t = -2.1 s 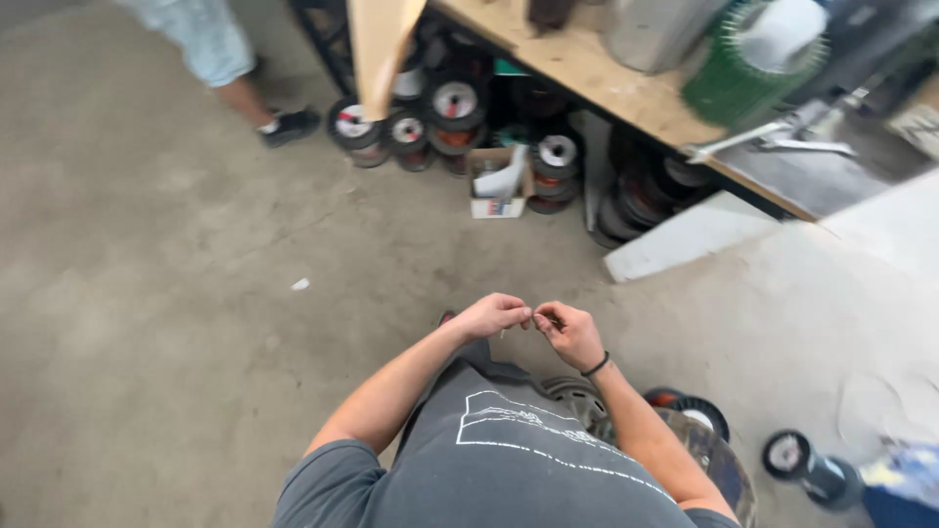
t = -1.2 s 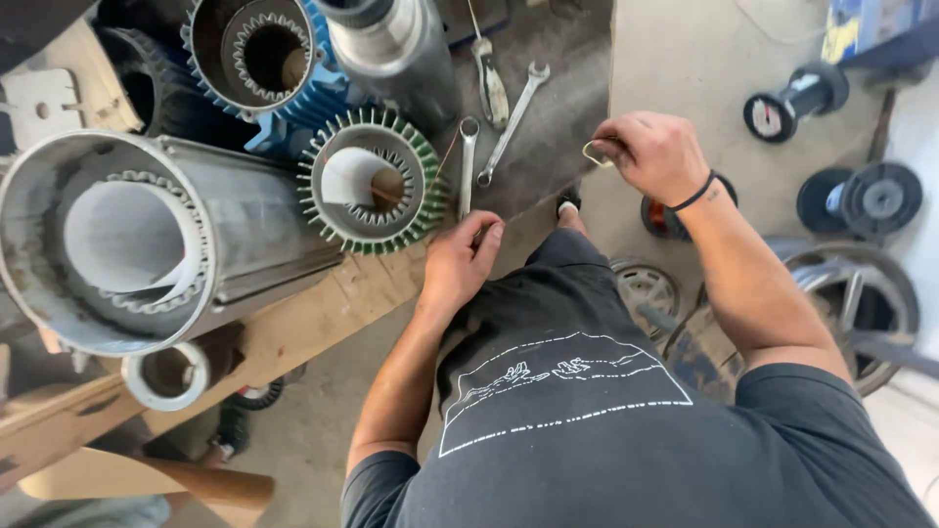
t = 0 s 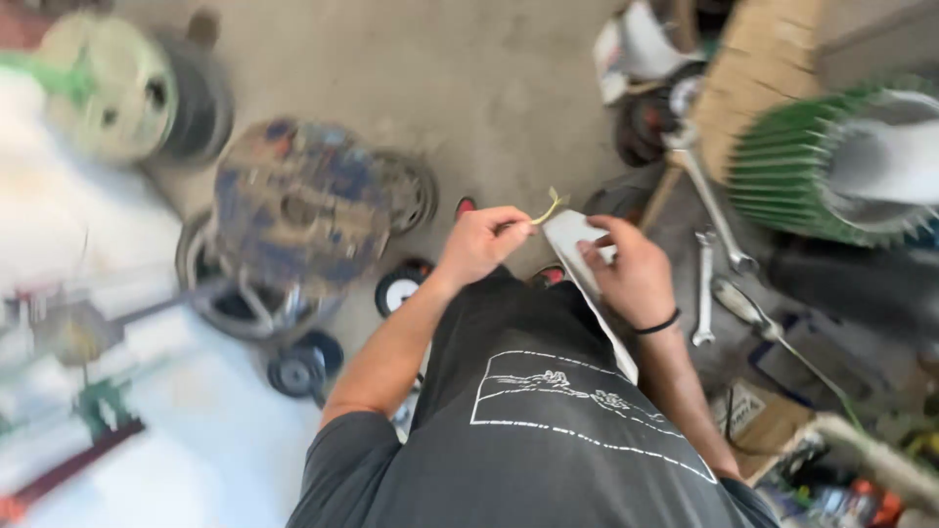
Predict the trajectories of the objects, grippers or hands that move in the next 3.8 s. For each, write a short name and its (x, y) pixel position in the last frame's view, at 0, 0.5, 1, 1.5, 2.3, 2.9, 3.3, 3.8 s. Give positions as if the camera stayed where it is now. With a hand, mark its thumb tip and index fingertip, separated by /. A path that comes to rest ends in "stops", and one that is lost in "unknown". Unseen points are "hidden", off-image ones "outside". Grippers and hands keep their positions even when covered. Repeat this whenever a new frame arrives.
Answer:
yellow tying string: (547, 213) (397, 329) (267, 363) (151, 327) (77, 186) (59, 212) (182, 245) (78, 299)
left hand: (526, 229)/(533, 231) (394, 345)/(398, 339) (282, 379)/(284, 370) (165, 326)/(166, 320) (80, 194)/(94, 192) (72, 212)/(69, 206) (182, 249)/(172, 239) (64, 331)/(77, 291)
right hand: (581, 247)/(587, 219) (403, 323)/(405, 318) (375, 222)/(368, 213) (310, 165)/(255, 151) (283, 163)/(261, 177) (294, 150)/(272, 153) (297, 122)/(300, 127) (80, 287)/(78, 291)

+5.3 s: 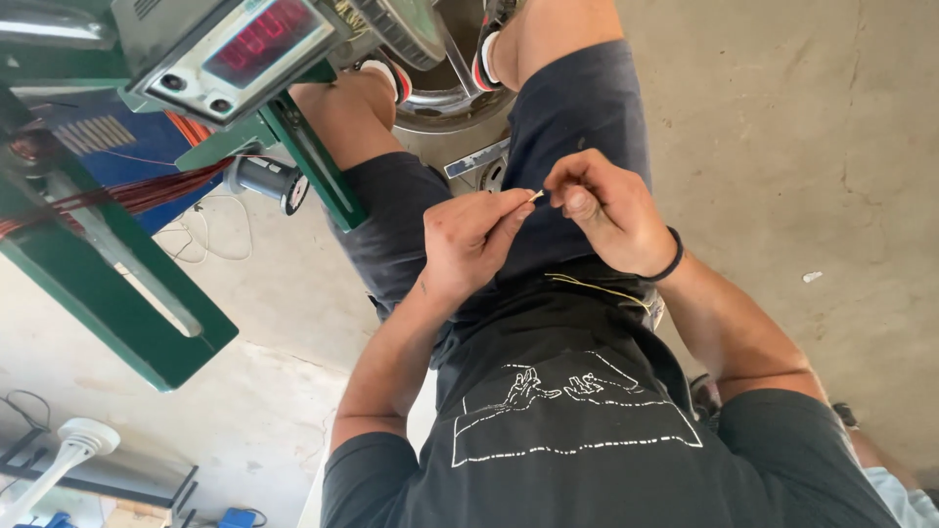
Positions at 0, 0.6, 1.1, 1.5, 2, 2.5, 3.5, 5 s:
yellow tying string: (537, 195) (494, 197) (493, 211) (472, 188) (486, 224) (470, 204) (483, 222) (622, 235)
left hand: (528, 206)/(531, 196) (492, 210)/(495, 202) (488, 218)/(489, 209) (487, 221)/(482, 208) (480, 222)/(478, 225) (481, 220)/(471, 218) (457, 247)/(460, 243) (561, 251)/(552, 265)
right hand: (570, 191)/(552, 183) (527, 186)/(526, 184) (493, 214)/(494, 201) (493, 212)/(494, 208) (485, 219)/(490, 221) (488, 210)/(487, 214) (505, 192)/(503, 197) (680, 226)/(687, 229)

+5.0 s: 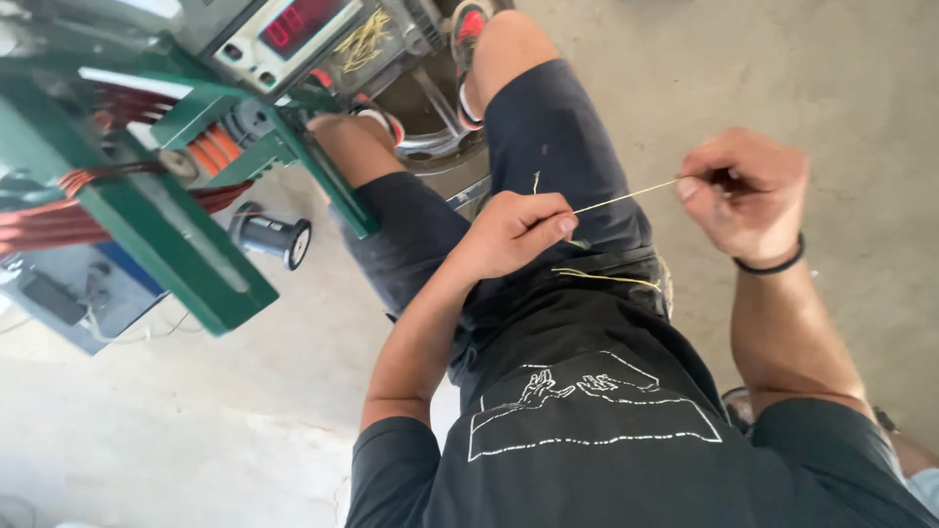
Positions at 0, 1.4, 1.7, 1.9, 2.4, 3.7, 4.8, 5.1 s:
yellow tying string: (627, 195) hidden outside (87, 134) (109, 170) hidden (33, 170) (5, 173)
green winding arm with copper coils: (103, 183) (222, 107) (40, 163) stops
left hand: (571, 219)/(564, 237) (399, 168)/(384, 149) (288, 219)/(293, 205) (175, 241)/(184, 226) (38, 196)/(65, 164) (76, 169)/(111, 176) (9, 275)/(44, 259) outside/(16, 192)
right hand: (678, 176)/(685, 181) (457, 94)/(452, 84) outside (70, 127)/(96, 101) (86, 160)/(98, 118) (62, 126)/(73, 83) (42, 73)/(40, 44) (31, 160)/outside

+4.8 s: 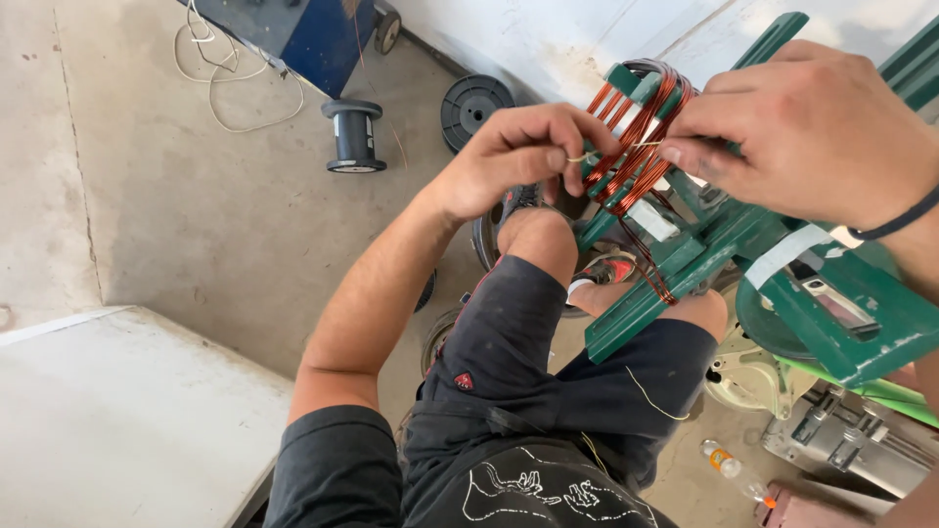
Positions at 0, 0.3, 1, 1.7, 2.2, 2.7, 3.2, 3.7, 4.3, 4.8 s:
yellow tying string: (624, 148) (642, 151) (619, 144) (613, 148) (610, 150) (622, 159) (606, 155) (596, 159) (608, 137) (622, 131)
left hand: (568, 160)/(575, 173) (618, 150)/(628, 156) (604, 162)/(613, 152) (587, 155)/(607, 153) (560, 116)/(559, 116) (596, 155)/(608, 117) (595, 161)/(594, 157) (590, 161)/(579, 150) (592, 137)/(595, 155) (581, 186)/(580, 185)
right hand: (679, 143)/(685, 132) (661, 172)/(692, 151) (638, 136)/(634, 136) (622, 133)/(611, 127) (671, 180)/(686, 190) (646, 171)/(654, 157) (610, 158)/(615, 116) (608, 169)/(616, 161) (612, 148)/(600, 129) (656, 89)/(671, 88)

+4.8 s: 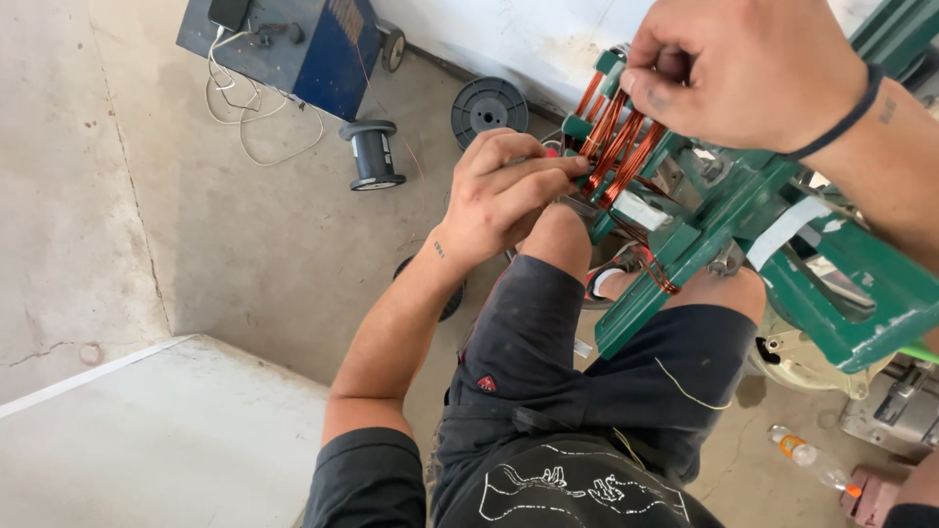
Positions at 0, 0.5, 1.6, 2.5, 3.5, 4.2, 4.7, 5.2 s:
yellow tying string: (687, 395) (687, 395) (679, 400) (575, 102) (552, 178) (556, 162) hidden hidden
green winding arm with copper coils: (726, 198) (726, 198) hidden (711, 149) (685, 164) stops
left hand: (560, 187)/(562, 185) (571, 392)/(569, 378) (660, 403)/(669, 396) (563, 101)/(545, 104) (541, 160)/(543, 155) (553, 164)/(548, 157) (573, 171)/(548, 148) (575, 166)/(538, 153)
right hand: (635, 75)/(650, 72) (875, 394)/(884, 361) (703, 413)/(702, 416) (569, 348)/(578, 323) (558, 341)/(559, 323) stops

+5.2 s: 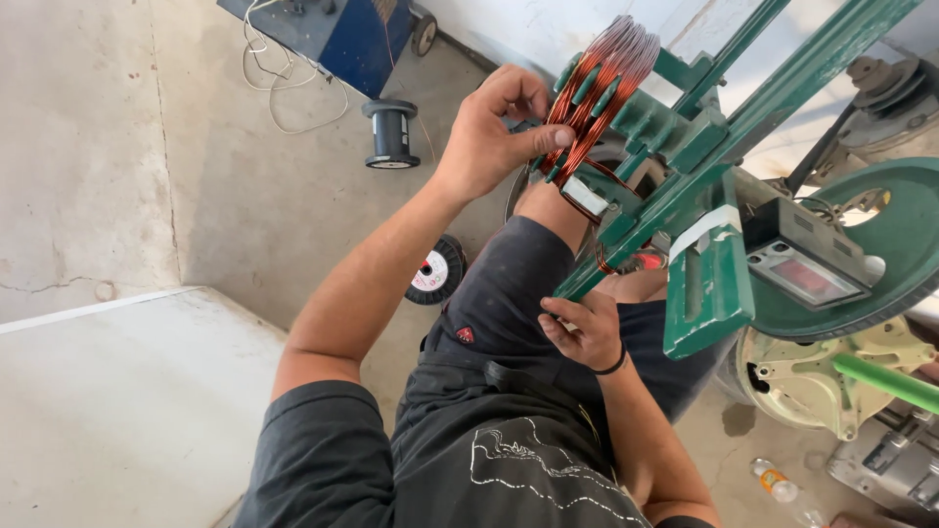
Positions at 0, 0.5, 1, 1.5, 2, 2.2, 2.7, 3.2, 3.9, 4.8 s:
yellow tying string: hidden hidden hidden hidden hidden hidden hidden (582, 111) (562, 136) (571, 147)
green winding arm with copper coils: (682, 154) (694, 153) (702, 151) (704, 151) (675, 139) (684, 144) (699, 155) (685, 178) (672, 198) (670, 206)
left hand: (569, 133)/(536, 119) (569, 107)/(571, 144) (601, 110)/(547, 140) (586, 91)/(559, 139) (594, 92)/(552, 139) (593, 96)/(558, 139) (589, 109)/(585, 160) (576, 135)/(568, 179) (571, 150)/(554, 181) (564, 160)/(556, 188)
right hand: (545, 317)/(545, 301) (548, 314)/(549, 299) (553, 314)/(552, 299) (560, 312)/(555, 295) (536, 218)/(580, 163) (532, 209)/(587, 146) (527, 216)/(594, 162) (487, 245)/(559, 173) (480, 251)/(554, 186) (469, 425)/(455, 396)

